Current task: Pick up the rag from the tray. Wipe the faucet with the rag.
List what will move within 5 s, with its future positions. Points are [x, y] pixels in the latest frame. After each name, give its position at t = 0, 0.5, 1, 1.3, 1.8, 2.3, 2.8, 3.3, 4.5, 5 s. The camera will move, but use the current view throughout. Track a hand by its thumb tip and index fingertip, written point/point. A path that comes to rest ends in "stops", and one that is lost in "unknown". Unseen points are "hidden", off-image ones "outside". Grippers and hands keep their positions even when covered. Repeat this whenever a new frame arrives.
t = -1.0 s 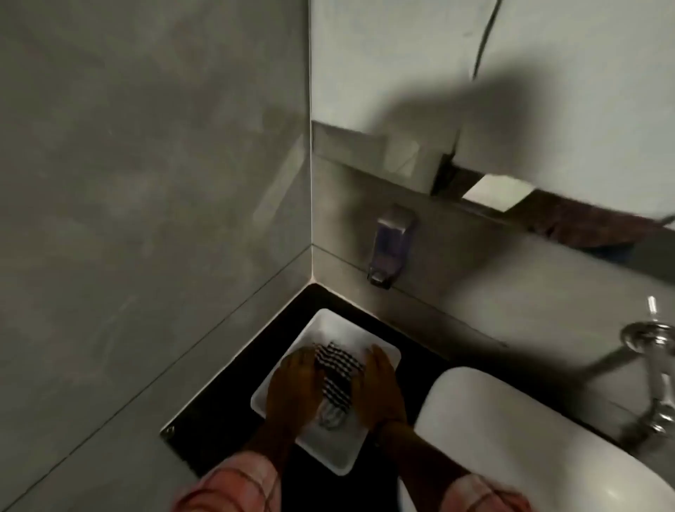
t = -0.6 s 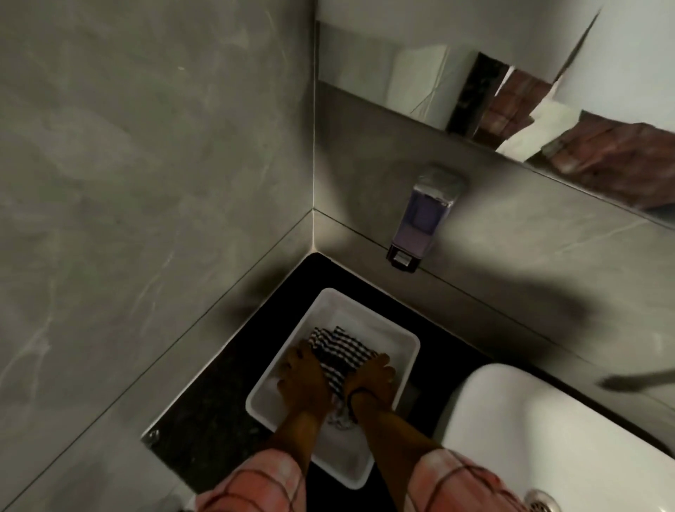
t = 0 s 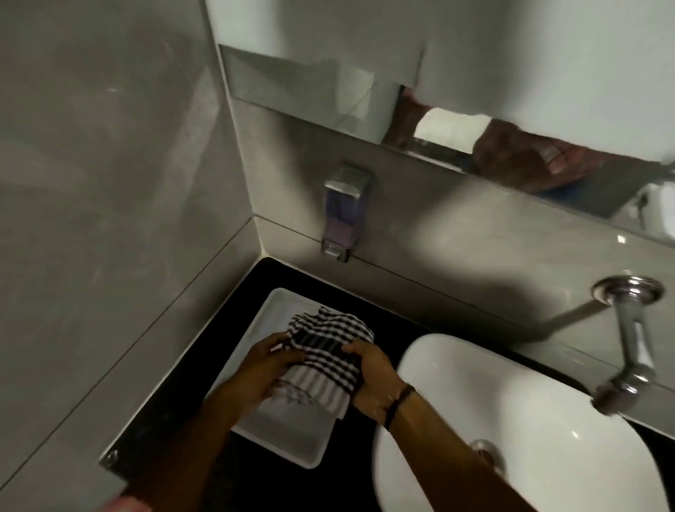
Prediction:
black and white checkered rag: [323, 359] outside outside [645, 291] [606, 320] [606, 317] [604, 316] [592, 316] hidden [613, 304]
left hand: [306, 357]/[303, 341] [431, 410]/[402, 356] [429, 411]/[401, 355] [434, 409]/[398, 353] [438, 409]/[395, 353] [441, 410]/[395, 351] [443, 410]/[395, 351] [438, 403]/[394, 350] unknown
right hand: [338, 354]/[326, 346] outside outside/[664, 281] [638, 290]/[636, 293] [634, 314]/[627, 318] [648, 322]/[626, 323] [622, 291]/[600, 300] [613, 326]/[587, 322] unknown

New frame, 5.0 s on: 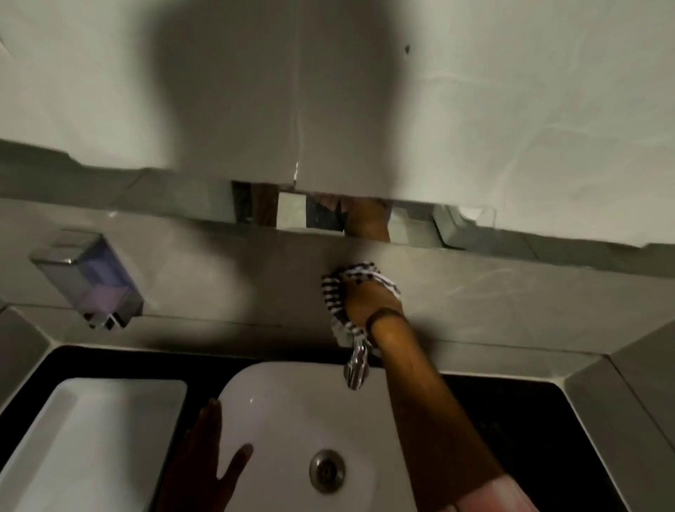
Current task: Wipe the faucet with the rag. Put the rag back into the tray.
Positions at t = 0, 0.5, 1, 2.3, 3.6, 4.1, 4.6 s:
black and white checkered rag: [350, 291] [348, 317] [347, 298] [351, 359] [353, 360] outside outside
left hand: [251, 427]/[214, 388] [240, 448]/[206, 402] [241, 447]/[208, 402] [243, 443]/[209, 401] [242, 445]/[209, 403] [267, 441]/[300, 478] outside
right hand: [333, 273]/[340, 279] [352, 303]/[358, 306] [320, 290]/[343, 305] [341, 356]/[370, 339] [342, 361]/[358, 349] [376, 462]/[316, 453] [229, 491]/outside

